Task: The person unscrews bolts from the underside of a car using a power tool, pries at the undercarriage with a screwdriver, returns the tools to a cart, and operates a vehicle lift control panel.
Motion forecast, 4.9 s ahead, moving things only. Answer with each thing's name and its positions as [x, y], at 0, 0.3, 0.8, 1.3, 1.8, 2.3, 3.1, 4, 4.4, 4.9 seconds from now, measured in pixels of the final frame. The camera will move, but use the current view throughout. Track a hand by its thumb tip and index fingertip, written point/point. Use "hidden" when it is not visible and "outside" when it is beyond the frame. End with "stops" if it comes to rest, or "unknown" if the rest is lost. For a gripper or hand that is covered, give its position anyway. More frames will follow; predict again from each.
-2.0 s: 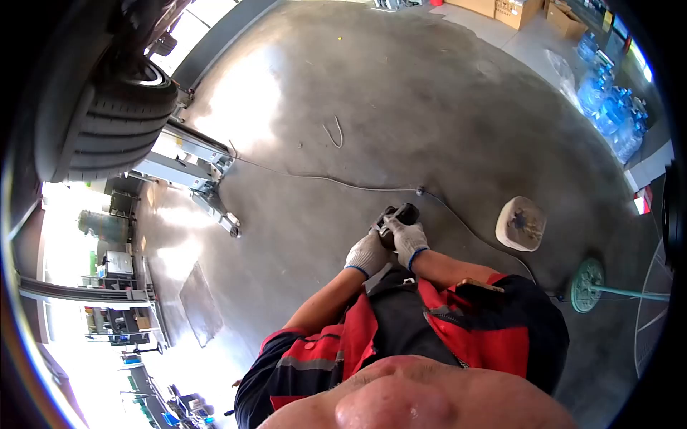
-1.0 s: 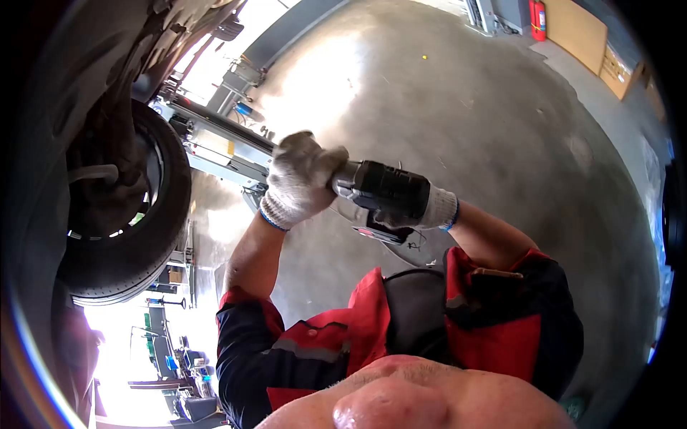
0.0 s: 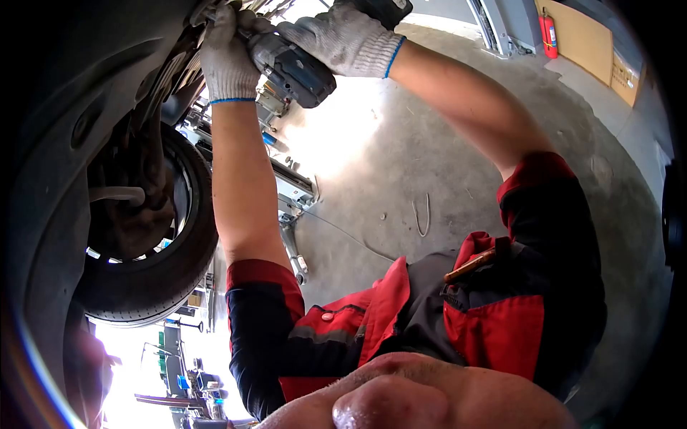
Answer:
black and blue cordless impact wrench: [294, 68] [290, 63] [290, 63] [409, 69] outside outside outside [384, 40] [302, 80] [304, 65]
left hand: [223, 14]/[238, 8] [229, 1]/[236, 2] outside outside unknown
right hand: [297, 49]/[285, 31] [306, 39]/[272, 24] [305, 41]/[273, 20] [432, 55]/[428, 25] [548, 5]/outside outside outside [397, 15]/outside [323, 51]/[310, 27] [316, 31]/[303, 18]

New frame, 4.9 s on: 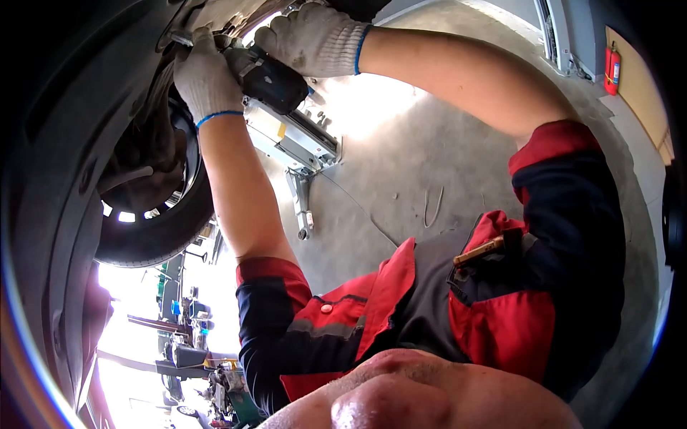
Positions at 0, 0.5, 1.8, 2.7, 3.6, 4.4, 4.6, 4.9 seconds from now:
black and blue cordless impact wrench: [270, 79] [265, 83] [295, 64] [281, 64] outside hidden hidden hidden
left hand: [205, 27]/[210, 29] [195, 29]/[205, 29] outside/[244, 9] outside/[224, 3] unknown
right hand: [281, 49]/[273, 35] [276, 54]/[283, 45] [315, 34]/[309, 19] [292, 29]/[286, 20] outside unknown

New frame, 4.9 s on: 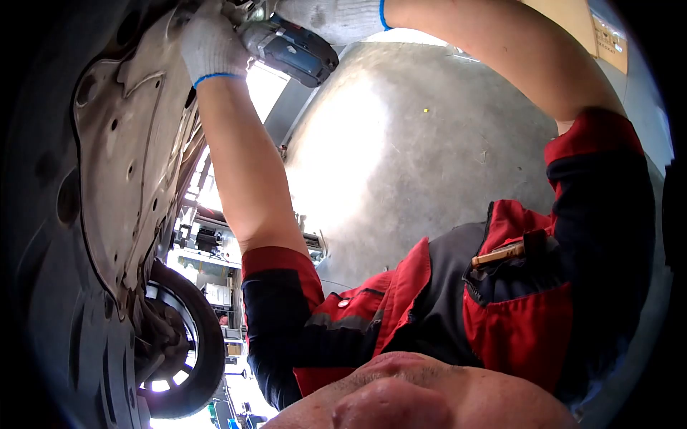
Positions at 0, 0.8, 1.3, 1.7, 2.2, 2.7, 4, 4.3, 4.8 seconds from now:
black and blue cordless impact wrench: [292, 50] [307, 67] [298, 44] [298, 57] [266, 69] [263, 69] [287, 91] [261, 148] [216, 231]
left hand: outside/[219, 3] [255, 22]/[265, 30] [234, 8]/[247, 9] [239, 22]/[246, 24] [216, 41]/[225, 40] [213, 40]/[222, 42] [241, 60]/[253, 60] [213, 122]/[223, 121] [178, 214]/[188, 210]
right hand: [299, 22]/[308, 17] [318, 45]/[316, 38] [304, 25]/[302, 17] [305, 31]/[303, 24] [278, 48]/[276, 39] [274, 48]/[272, 40] [295, 72]/[289, 62] [268, 125]/[263, 117] [214, 218]/[211, 211]

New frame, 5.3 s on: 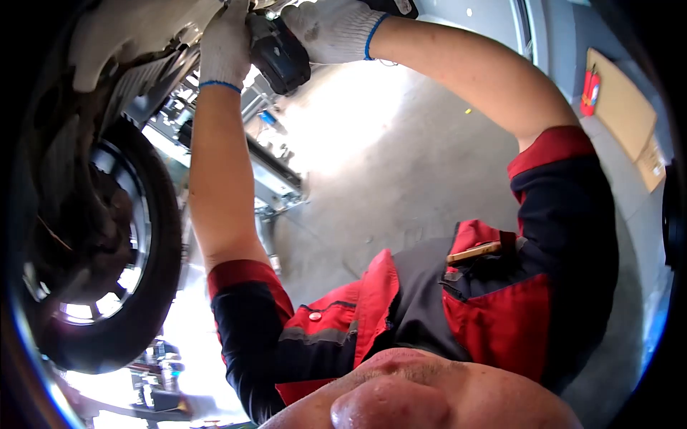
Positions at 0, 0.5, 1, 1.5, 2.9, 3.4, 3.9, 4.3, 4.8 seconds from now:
black and blue cordless impact wrench: [280, 53] [312, 42] [313, 32] [322, 58] [303, 70] [456, 9] outside stops
left hand: [246, 4]/[246, 5] outside outside outside/[283, 11] [265, 26]/[253, 24] outside outside outside outside
right hand: [307, 49]/[307, 26] [328, 26]/[332, 11] [327, 14]/[332, 3] [340, 39]/[333, 18] [319, 47]/[311, 34] [480, 6]/outside outside stops

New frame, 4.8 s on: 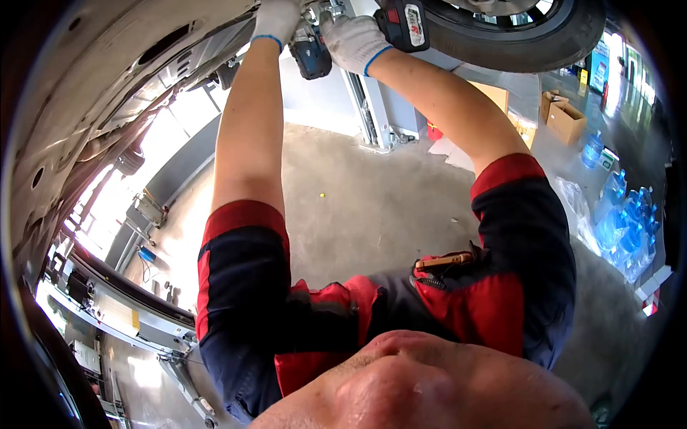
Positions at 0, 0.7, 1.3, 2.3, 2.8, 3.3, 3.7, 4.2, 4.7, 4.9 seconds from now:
black and blue cordless impact wrench: [310, 53] [289, 63] [283, 51] [243, 117] [146, 178] [98, 235] [95, 236] [90, 238] stops
left hand: outside [276, 30]/[276, 38] [276, 17]/[274, 23] [225, 83]/[217, 93] [122, 152]/[126, 159] [76, 214]/[82, 222] [75, 216]/[78, 224] [70, 214]/[73, 224] [69, 212]/[68, 223] [70, 211]/[65, 219]
right hand: [336, 39]/[338, 30] [306, 52]/[304, 45] [301, 42]/[299, 36] [254, 100]/[250, 93] [150, 161]/[147, 152] [101, 222]/[98, 215] [99, 222]/[96, 214] [92, 226]/[90, 221] [94, 224]/[88, 215] [96, 224]/[84, 211]

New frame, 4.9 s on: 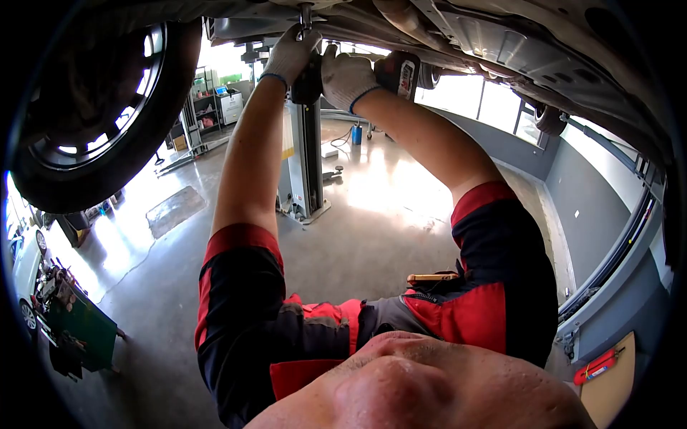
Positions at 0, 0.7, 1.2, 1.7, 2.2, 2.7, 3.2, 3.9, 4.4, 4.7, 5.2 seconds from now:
black and blue cordless impact wrench: [308, 78] [376, 386] [329, 391] [300, 362] [310, 366] [304, 365] [286, 366] [310, 361] [345, 377] [373, 388] [369, 376]
left hand: [317, 33]/[306, 32] [366, 341]/[367, 347] [324, 356]/[332, 367] [302, 324]/[306, 335] [313, 330]/[317, 341] [310, 334]/[312, 343] [293, 335]/[296, 344] [317, 326]/[320, 335] [348, 340]/[351, 348] [374, 352]/[378, 359] [359, 334]/[366, 341]
right hand: [332, 76]/[333, 51] [376, 391]/[369, 389] [363, 291]/[367, 262] [253, 41]/[253, 6] [252, 38]/[262, 6] [250, 17]/outside [246, 12]/outside [320, 267]/[327, 255] [398, 350]/[401, 341] [395, 373]/[392, 366] [356, 381]/[342, 365]

